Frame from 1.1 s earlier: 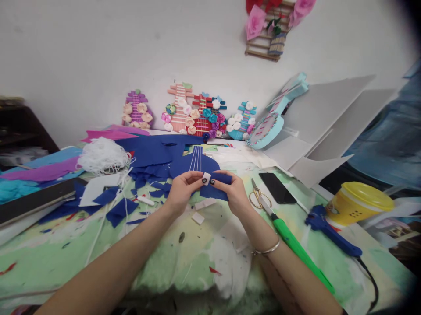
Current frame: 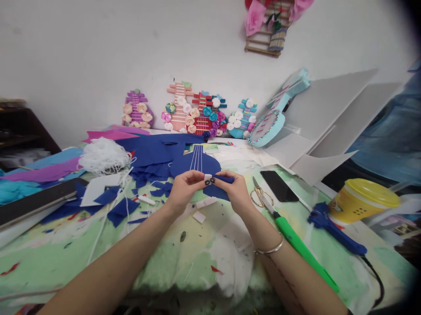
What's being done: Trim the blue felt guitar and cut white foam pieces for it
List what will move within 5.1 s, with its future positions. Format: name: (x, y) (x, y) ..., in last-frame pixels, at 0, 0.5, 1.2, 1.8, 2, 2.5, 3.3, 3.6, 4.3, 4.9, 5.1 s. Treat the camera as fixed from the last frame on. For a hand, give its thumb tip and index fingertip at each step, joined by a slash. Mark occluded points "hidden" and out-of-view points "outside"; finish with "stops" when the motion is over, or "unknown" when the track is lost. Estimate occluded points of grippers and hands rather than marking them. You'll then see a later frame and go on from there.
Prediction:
small blue felt square: (217, 188) (216, 188) (211, 190) (218, 193) (219, 195) (218, 197) (222, 200) (221, 197) (216, 170) (221, 170) (220, 170)
small white foam rectangle: (208, 179) (208, 178) (206, 177) (211, 183) (212, 183) (211, 184) (211, 191) (209, 189) (203, 176) (207, 179) (207, 179)
left hand: (211, 182)/(206, 178) (210, 182)/(206, 178) (209, 180)/(204, 179) (212, 186)/(209, 183) (213, 186)/(209, 183) (213, 186)/(210, 183) (213, 192)/(209, 189) (212, 187)/(208, 187) (203, 175)/(199, 177) (208, 179)/(203, 179) (203, 176)/(204, 175)
right hand: (213, 179)/(214, 177) (212, 178)/(215, 177) (226, 166)/(213, 179) (218, 174)/(213, 178) (213, 185)/(212, 181) (214, 184)/(212, 181) (214, 189)/(211, 188) (213, 187)/(210, 181) (206, 183)/(207, 183) (210, 183)/(211, 184) (212, 185)/(213, 186)

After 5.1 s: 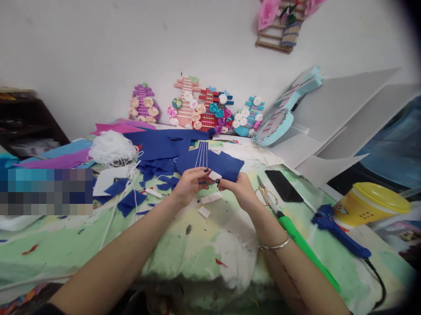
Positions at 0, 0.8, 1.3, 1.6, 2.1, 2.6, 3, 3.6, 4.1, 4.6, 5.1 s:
small blue felt square: (228, 167) (225, 168) (224, 169) (223, 169) (210, 161) (214, 165) (215, 167) (242, 206) (251, 235) (246, 228) (239, 218)
small white foam rectangle: (214, 176) (215, 179) (215, 180) (214, 181) (205, 172) (205, 172) (209, 175) (234, 217) (232, 229) (230, 220) (226, 220)
blue hot glue gun: (337, 229) (337, 229) (337, 229) (337, 229) (337, 229) (337, 229) (337, 229) (337, 229) (333, 224) (334, 216) (381, 197)
left hand: (210, 172)/(211, 172) (213, 177)/(212, 175) (214, 178)/(212, 176) (216, 181)/(213, 182) (208, 172)/(203, 170) (207, 172)/(202, 170) (211, 175)/(205, 173) (238, 218)/(231, 219) (232, 233)/(232, 225) (229, 221)/(231, 213) (225, 217)/(220, 208)
right hand: (219, 181)/(219, 183) (219, 180)/(220, 185) (219, 181)/(221, 186) (218, 181)/(220, 186) (261, 196)/(261, 188) (260, 194)/(261, 186) (257, 186)/(255, 183) (304, 235)/(302, 234) (332, 233)/(343, 226) (337, 229)/(340, 221) (375, 215)/(387, 201)

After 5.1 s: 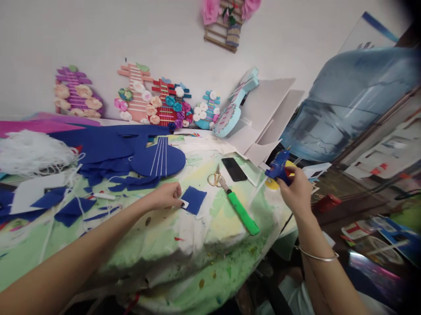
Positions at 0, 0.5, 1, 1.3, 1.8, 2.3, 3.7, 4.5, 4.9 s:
small white foam rectangle: (184, 205) (184, 205) (187, 204) (187, 190) stops
blue hot glue gun: (280, 167) (249, 200) (249, 198) (257, 191) (219, 208) (210, 213) (211, 215) (209, 219) (208, 218)
left hand: (183, 203)/(179, 196) (187, 207)/(189, 201) (191, 204)/(190, 202) (189, 192)/(187, 191) (184, 196)/(185, 189) (186, 198)/(187, 191) stops
right hand: (277, 179)/(283, 169) (240, 209)/(248, 208) (248, 207)/(253, 208) (249, 197)/(256, 200) (208, 216)/(209, 214) (199, 220)/(202, 222) (201, 221)/(205, 224) (199, 223)/(207, 230) (199, 222)/(206, 228)

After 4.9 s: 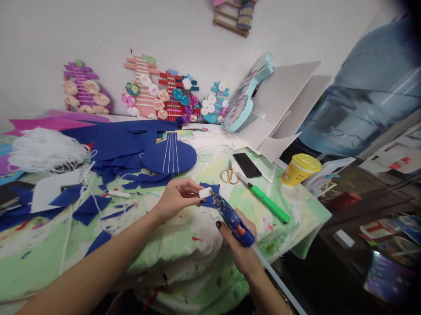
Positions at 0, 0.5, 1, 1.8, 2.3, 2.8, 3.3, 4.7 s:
small white foam rectangle: (205, 192) (206, 194) (207, 195) (203, 188) (204, 191) (206, 191) (223, 207) (202, 192)
blue hot glue gun: (234, 220) (232, 220) (222, 223) (257, 213) (279, 182) (279, 187) (284, 190) (284, 190)
left hand: (205, 200)/(204, 191) (204, 201)/(203, 193) (204, 203)/(204, 194) (203, 195)/(201, 187) (204, 197)/(203, 190) (205, 198)/(204, 190) (225, 216)/(219, 205) (203, 228)/(204, 215)
right hand: (220, 223)/(228, 229) (220, 222)/(225, 228) (211, 227)/(221, 234) (247, 216)/(253, 216) (289, 191)/(282, 182) (290, 191)/(279, 184) (229, 219)/(226, 205) (204, 196)/(204, 192)

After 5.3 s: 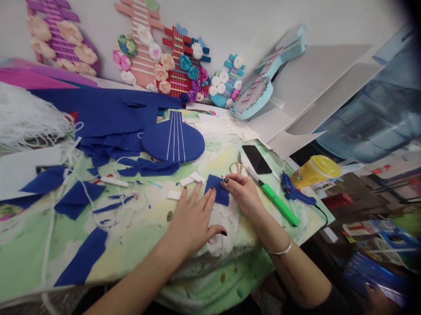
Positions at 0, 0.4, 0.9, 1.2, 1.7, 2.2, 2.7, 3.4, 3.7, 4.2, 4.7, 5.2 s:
small white foam rectangle: (224, 179) (224, 177) (224, 178) (214, 188) (209, 193) stops
left hand: (224, 225)/(216, 192) (225, 221)/(224, 195) (216, 222)/(210, 197) (211, 228)/(208, 203) (206, 221)/(206, 203) (206, 222)/(206, 202) (205, 222)/(206, 203) (204, 218)/(208, 198) (204, 219)/(208, 199) (202, 221)/(204, 195) (207, 225)/(209, 199) (207, 222)/(208, 199)
right hand: (226, 181)/(226, 178) (226, 181)/(226, 177) (225, 181)/(226, 177) (217, 193)/(214, 184) (213, 196)/(209, 191) (212, 198)/(207, 192) (213, 198)/(207, 192) (218, 196)/(208, 193) (218, 195)/(207, 193) (218, 196)/(207, 193) (216, 197)/(207, 192) (215, 197)/(206, 194)

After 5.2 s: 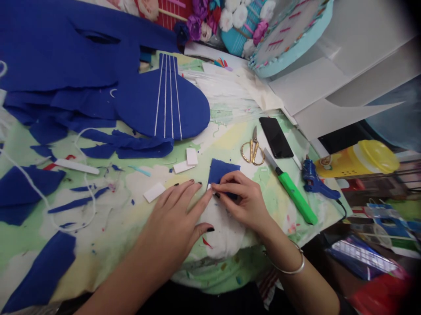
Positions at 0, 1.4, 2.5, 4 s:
small blue felt square: (224, 177) (255, 179) (222, 149) (221, 130)
small white foam rectangle: (212, 188) hidden (225, 169) (217, 166)
blue hot glue gun: (317, 182) (317, 182) (326, 186) outside
gold-handled scissors: (253, 150) (253, 150) (253, 150) (244, 141)
left hand: (209, 221)/(213, 192) (231, 179)/(209, 139) (235, 170)/(227, 161) (235, 170)/(230, 146)
right hand: (222, 192)/(210, 187) (250, 187)/(262, 158) (335, 198)/(327, 191) (248, 151)/(251, 143)

